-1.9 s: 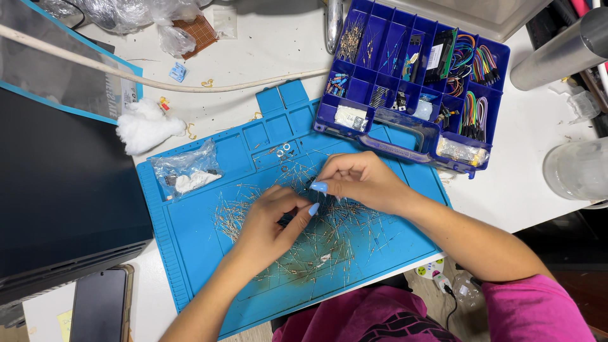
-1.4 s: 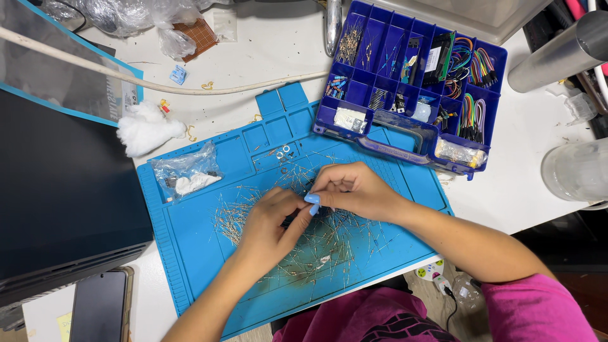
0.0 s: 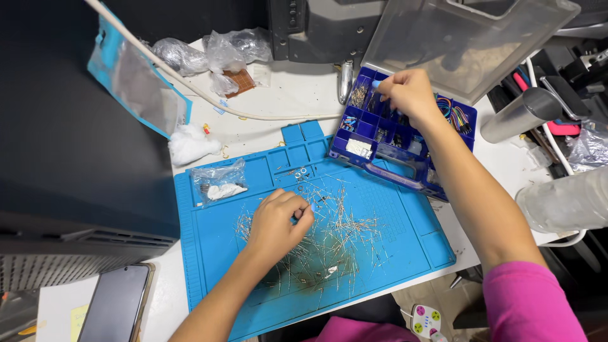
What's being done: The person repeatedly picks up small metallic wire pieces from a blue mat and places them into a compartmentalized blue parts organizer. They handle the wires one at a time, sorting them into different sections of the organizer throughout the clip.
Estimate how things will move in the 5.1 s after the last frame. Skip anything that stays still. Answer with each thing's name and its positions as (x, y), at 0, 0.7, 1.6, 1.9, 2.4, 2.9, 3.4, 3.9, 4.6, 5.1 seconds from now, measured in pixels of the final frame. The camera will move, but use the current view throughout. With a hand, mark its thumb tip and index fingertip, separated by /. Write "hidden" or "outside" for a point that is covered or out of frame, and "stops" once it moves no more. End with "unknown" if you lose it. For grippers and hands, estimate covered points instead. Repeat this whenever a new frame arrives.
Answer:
left hand: (308, 207)/(305, 218) (313, 218)/(309, 203) (315, 205)/(311, 205) (316, 204)/(311, 204) (320, 207)/(317, 207) (321, 222)/(318, 221) (320, 225)/(318, 223) (320, 217)/(320, 215) (328, 217)/(329, 221) (329, 218)/(329, 219)
right hand: (380, 88)/(378, 92) (338, 165)/(333, 168) (324, 205)/(319, 205) (328, 203)/(322, 203) (325, 198)/(321, 197) (323, 196)/(322, 200) (321, 203)/(323, 209) (323, 210)/(322, 211) (328, 201)/(327, 201) (325, 200)/(324, 197)

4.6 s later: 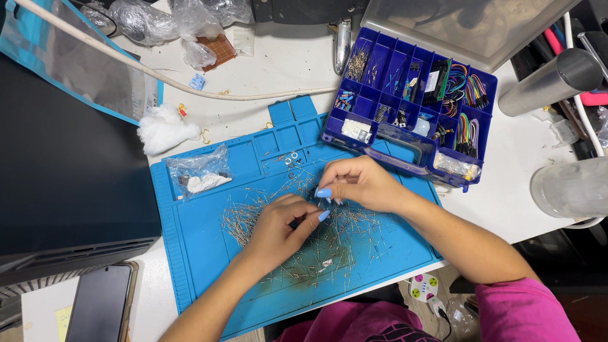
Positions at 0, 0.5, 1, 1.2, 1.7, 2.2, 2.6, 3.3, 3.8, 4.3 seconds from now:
small resistor with wire leads: (315, 194) (313, 192) (313, 196) (314, 194) (317, 189) (316, 192) (315, 188) (312, 198) (318, 173) (318, 192)
left hand: (321, 214)/(322, 218) (323, 215)/(323, 216) (326, 219)/(321, 214) (323, 216)/(322, 213) (319, 213)/(323, 210) (315, 213)/(323, 211) (319, 222)/(322, 220) (309, 208)/(314, 205) (298, 197)/(303, 193) (310, 214)/(306, 196)
right hand: (322, 194)/(320, 193) (318, 194)/(317, 191) (317, 197)/(318, 196) (319, 195)/(321, 197) (321, 190)/(323, 192) (319, 189)/(324, 193) (320, 186)/(323, 188) (314, 199)/(309, 186) (325, 170)/(320, 171) (327, 197)/(324, 188)

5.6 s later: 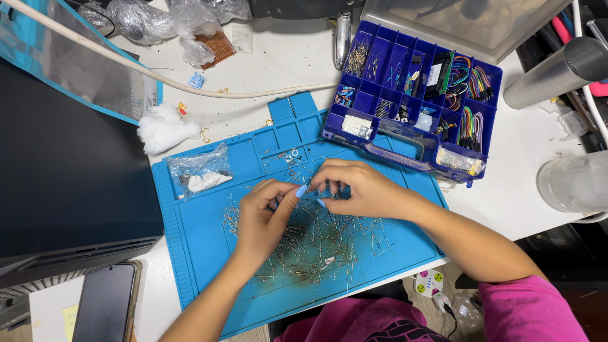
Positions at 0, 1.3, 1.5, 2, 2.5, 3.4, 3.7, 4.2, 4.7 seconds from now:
small resistor with wire leads: (309, 191) (310, 193) (310, 193) (310, 195) (313, 201) (314, 190) (335, 154) (403, 63) hidden
left hand: (302, 190)/(303, 193) (303, 194)/(303, 200) (305, 195)/(303, 201) (307, 197)/(305, 203) (310, 205)/(311, 211) (309, 206)/(303, 203) (317, 220)/(312, 210) (317, 220)/(313, 218) (319, 223)/(318, 217)
right hand: (324, 201)/(316, 193) (316, 191)/(314, 191) (317, 192)/(314, 193) (317, 193)/(315, 196) (319, 194)/(317, 199) (323, 187)/(319, 190) (344, 152)/(341, 152) (416, 62)/(413, 65) (372, 61)/(392, 73)

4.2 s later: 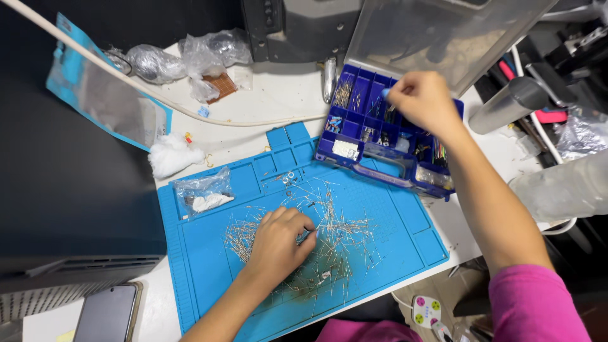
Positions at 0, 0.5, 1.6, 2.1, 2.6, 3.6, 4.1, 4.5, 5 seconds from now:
small resistor with wire leads: hidden hidden (310, 208) (313, 202) (315, 199) (315, 201) (343, 170) (379, 81) hidden
left hand: (314, 234)/(310, 231) (316, 237)/(314, 232) (305, 201)/(306, 200) (305, 200)/(305, 198) (308, 201)/(310, 196) (302, 207)/(304, 203) (312, 209)/(313, 206) (303, 209)/(305, 211) (272, 190)/(271, 187)
right hand: (392, 95)/(391, 97) (356, 95)/(373, 104) (316, 222)/(307, 196) (322, 208)/(318, 203) (326, 199)/(319, 195) (325, 206)/(320, 189) (351, 169)/(349, 170) (383, 75)/(386, 82) (352, 111)/(347, 104)

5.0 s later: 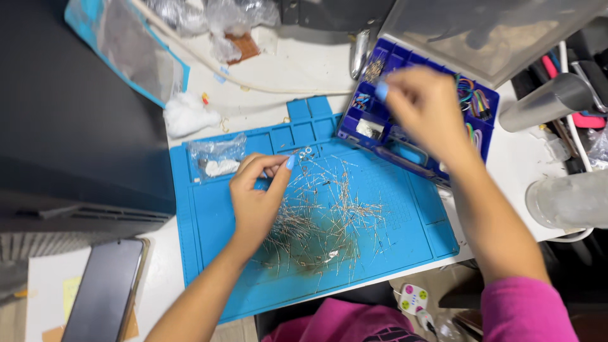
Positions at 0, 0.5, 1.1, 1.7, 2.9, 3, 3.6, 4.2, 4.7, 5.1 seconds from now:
small resistor with wire leads: hidden hidden hidden hidden (329, 196) (330, 196) (344, 178) hidden hidden hidden
left hand: (288, 163)/(288, 159) (289, 170)/(291, 167) (285, 227)/(286, 205) (293, 217)/(293, 218) (298, 209)/(296, 208) (298, 209)/(297, 208) (302, 213)/(297, 211) (300, 216)/(303, 212) (306, 211)/(308, 208) (309, 211)/(309, 203)
right hand: (384, 88)/(379, 81) (344, 190)/(339, 186) (331, 194)/(330, 187) (332, 198)/(331, 192) (335, 196)/(335, 193) (335, 198)/(337, 194) (346, 179)/(350, 176) (390, 108)/(392, 114) (323, 208)/(316, 203) (323, 204)/(318, 202)

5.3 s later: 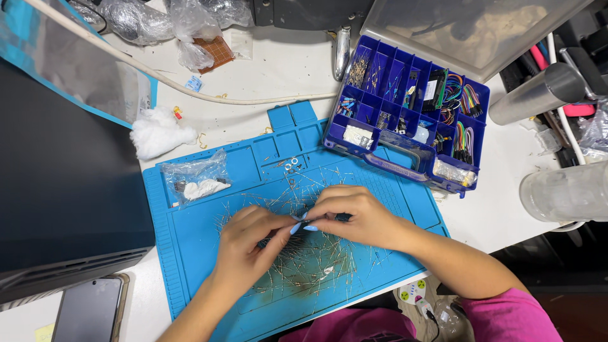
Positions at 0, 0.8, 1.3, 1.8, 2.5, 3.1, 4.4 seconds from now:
small resistor with wire leads: (301, 221) (304, 236) (307, 219) (301, 220) stops
left hand: (293, 228)/(295, 224) (298, 239)/(304, 238) (274, 221)/(275, 223) (289, 224)/(290, 224) (298, 231)/(298, 232) (301, 236)/(294, 215) (286, 226)/(286, 227)
right hand: (311, 223)/(306, 220) (309, 233)/(306, 234) (316, 218)/(312, 220) (312, 219)/(307, 216) (310, 225)/(308, 225) stops

